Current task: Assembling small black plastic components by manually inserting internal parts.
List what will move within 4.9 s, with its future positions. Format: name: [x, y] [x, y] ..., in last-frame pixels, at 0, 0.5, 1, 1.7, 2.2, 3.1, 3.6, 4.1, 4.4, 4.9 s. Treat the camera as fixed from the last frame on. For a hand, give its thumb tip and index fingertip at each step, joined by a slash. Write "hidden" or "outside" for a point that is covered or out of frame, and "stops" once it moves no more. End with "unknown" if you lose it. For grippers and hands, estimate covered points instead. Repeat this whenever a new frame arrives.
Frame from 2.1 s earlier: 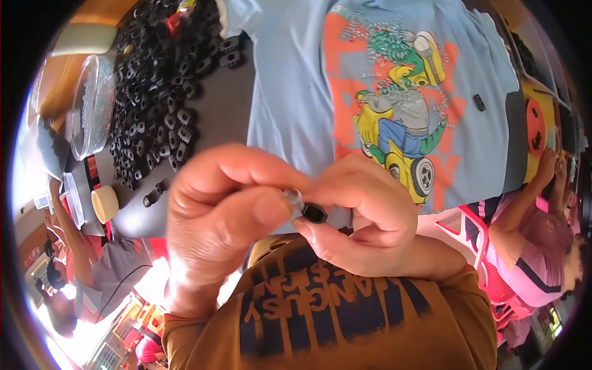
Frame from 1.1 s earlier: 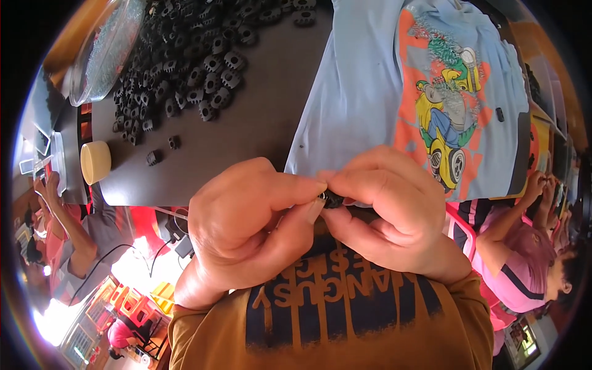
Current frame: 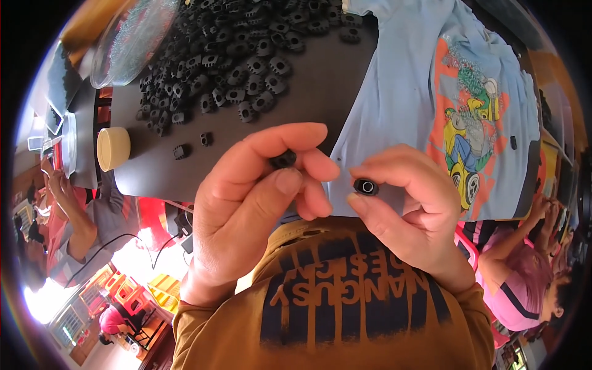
black plastic housing: [366, 187] [364, 177] [365, 184] [358, 186] [356, 189] [386, 166] [394, 178] [411, 157] hidden hidden
small black plastic insert: [283, 159] [329, 179] [349, 186] [340, 179] [341, 183] hidden hidden hidden hidden hidden
left hand: [295, 180]/[311, 127] [325, 200]/[350, 141] [337, 202]/[341, 175] [336, 196]/[334, 166] [321, 192]/[328, 174] [359, 178]/[384, 140] [357, 183]/[359, 133] [193, 144]/[191, 133] [201, 149]/[199, 138] [213, 149]/[207, 131]
right hand: [358, 207]/[358, 177] [352, 192]/[359, 164] [356, 201]/[362, 171] [355, 200]/[359, 175] [355, 204]/[359, 179] [385, 189]/[382, 166] [390, 195]/[395, 166] [415, 180]/[411, 143] unknown

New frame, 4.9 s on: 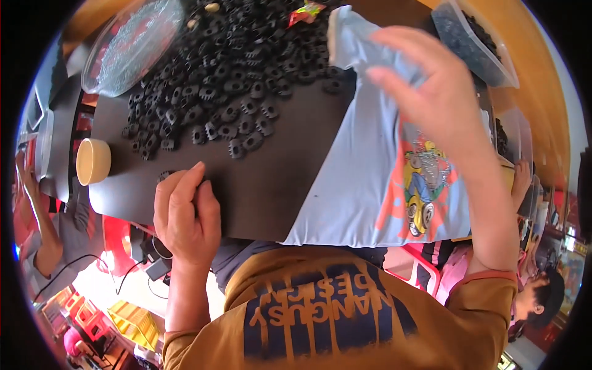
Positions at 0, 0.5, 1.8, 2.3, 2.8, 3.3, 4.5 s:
black plastic housing: hidden [270, 121] [388, 242] [407, 217] [379, 233] [361, 229] [365, 177]
small metal spring: hidden hidden hidden [402, 192] [371, 238] hidden [363, 175]
left hand: [199, 183]/[198, 167] [210, 194]/[207, 177] [405, 148]/[411, 138] [405, 190]/[389, 186] [358, 238]/[352, 236] [342, 229]/[343, 223] [325, 172]/[335, 154]
right hand: [383, 67]/[384, 38] [292, 127]/[294, 123] [385, 255]/[386, 232] [403, 235]/[400, 202] [376, 247]/[375, 221] [353, 242]/[356, 219] [367, 195]/[362, 171]

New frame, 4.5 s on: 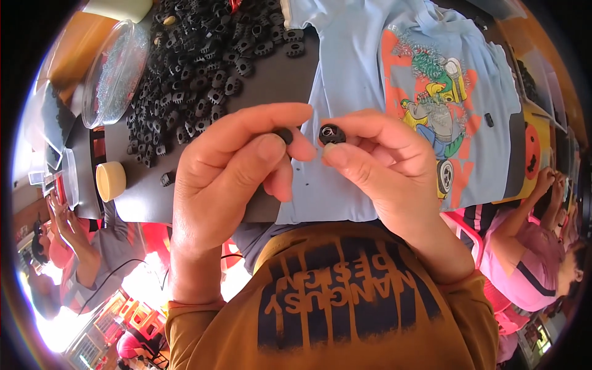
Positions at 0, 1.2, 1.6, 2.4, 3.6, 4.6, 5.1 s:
black plastic housing: [332, 135] [326, 161] [332, 158] [337, 146] hidden hidden hidden
small black plastic insert: [283, 136] [311, 152] [324, 153] hidden hidden hidden hidden
black plastic housing: [294, 50] [294, 50] [294, 50] [294, 50] [301, 55] [381, 195] [390, 210]
left hand: [274, 138]/[295, 116] [303, 150]/[307, 146] [306, 157]/[317, 143] [324, 165]/[332, 115] [303, 182]/[307, 164] [320, 171]/[337, 153] [402, 115]/[418, 106]
right hand: [338, 155]/[327, 128] [332, 177]/[322, 152] [328, 170]/[330, 152] [347, 159]/[336, 150] [305, 60]/[299, 48] [397, 197]/[374, 173] [393, 223]/[383, 195]

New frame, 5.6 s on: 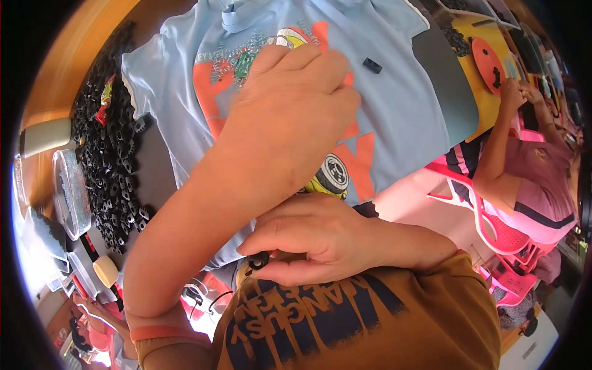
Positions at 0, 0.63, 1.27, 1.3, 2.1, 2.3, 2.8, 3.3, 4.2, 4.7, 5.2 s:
black plastic housing: [258, 260] [268, 223] [223, 181] [222, 181] [242, 198] [234, 187] [213, 198] [192, 202] [211, 212] [197, 227] [188, 253]
small metal spring: hidden [216, 150] [206, 180] [206, 180] [215, 195] [218, 186] [192, 202] [166, 194] [189, 222] hidden hidden
small metal spring: hidden [236, 138] [232, 176] [232, 176] [241, 184] hidden hidden hidden [224, 143] stops
left hand: [330, 117]/[335, 107] [189, 146]/[206, 131] [192, 186]/[203, 173] [193, 185]/[203, 174] [193, 189]/[213, 217] [191, 187]/[213, 209] [188, 217]/[182, 193] [154, 195]/[171, 194] [183, 228]/[170, 217] [186, 233]/[180, 228] [190, 261]/[170, 240]
right hand: [262, 272]/[247, 252] [269, 238]/[252, 222] [228, 179]/[218, 178] [227, 181]/[218, 181] [242, 196]/[230, 185] [234, 194]/[226, 182] [204, 217]/[210, 208] [203, 209]/[215, 191] [229, 228]/[205, 198] [209, 238]/[195, 220] [197, 265]/[186, 243]

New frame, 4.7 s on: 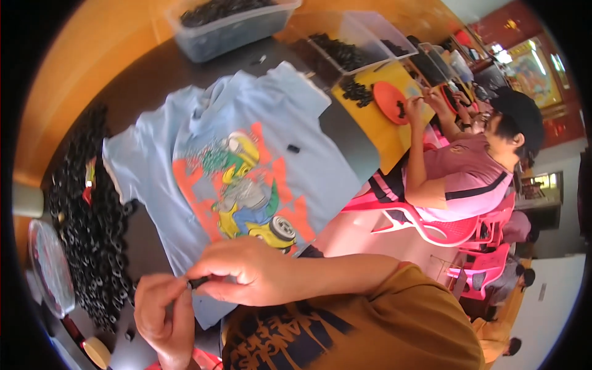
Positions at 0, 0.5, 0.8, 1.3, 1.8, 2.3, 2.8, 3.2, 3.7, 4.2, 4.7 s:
black plastic housing: [198, 281] [193, 301] [191, 300] [211, 277] [213, 281] [214, 280] [212, 280] [213, 282] [212, 289] stops
small metal spring: hidden hidden hidden [210, 277] [212, 281] [212, 281] [212, 280] [213, 283] [211, 290] stops
black plastic housing: hidden hidden hidden [143, 282] [154, 275] [168, 267] stops
left hand: [184, 293]/[183, 286] [190, 319]/[175, 298] [174, 328]/[167, 315] [166, 327]/[153, 316] [149, 290]/[137, 275] [170, 303]/[156, 292] [135, 332]/[125, 326] [142, 313]/[129, 303] [150, 295]/[128, 276] [139, 277]/[127, 254] [122, 238]/[118, 231]
right hand: [207, 291]/[194, 278] [202, 314]/[189, 298] [199, 312]/[188, 295] [215, 288]/[201, 274] [217, 294]/[202, 278] [222, 293]/[202, 280] [219, 292]/[201, 277] [220, 294]/[202, 280] [217, 299]/[199, 284] [221, 305]/[201, 289] [217, 307]/[198, 289]

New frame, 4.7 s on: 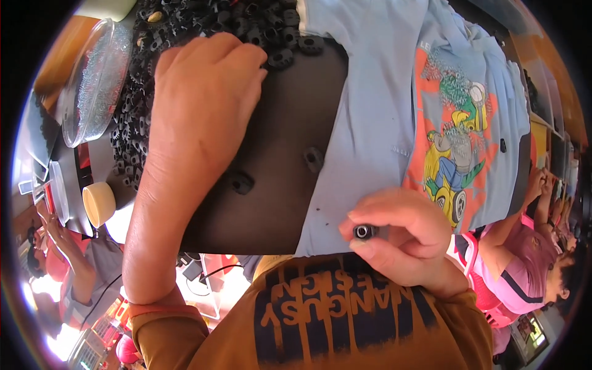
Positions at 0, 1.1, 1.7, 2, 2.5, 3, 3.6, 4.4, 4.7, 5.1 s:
black plastic housing: [364, 231] [364, 228] [355, 231] [366, 214] [390, 212] [362, 215] hidden hidden hidden hidden
small black plastic insert: hidden [360, 237] [361, 219] [362, 210] hidden hidden hidden hidden hidden hidden
black plastic housing: [311, 44] [311, 44] [311, 44] [311, 44] [311, 44] [311, 44] [311, 44] [317, 46] [323, 53] [380, 199]
left hand: [254, 75]/[254, 63] [333, 243]/[348, 223] [310, 226]/[340, 222] [321, 215]/[351, 191] [359, 207]/[377, 189] [351, 216]/[368, 181] unknown
right hand: [349, 249]/[350, 217] [358, 245]/[363, 228] [345, 241]/[354, 228] [357, 228]/[362, 214] [393, 229]/[392, 205] [371, 232]/[358, 211] [350, 238]/[344, 228] [343, 251]/[338, 239] [351, 248]/[347, 236] [374, 219]/[394, 171]

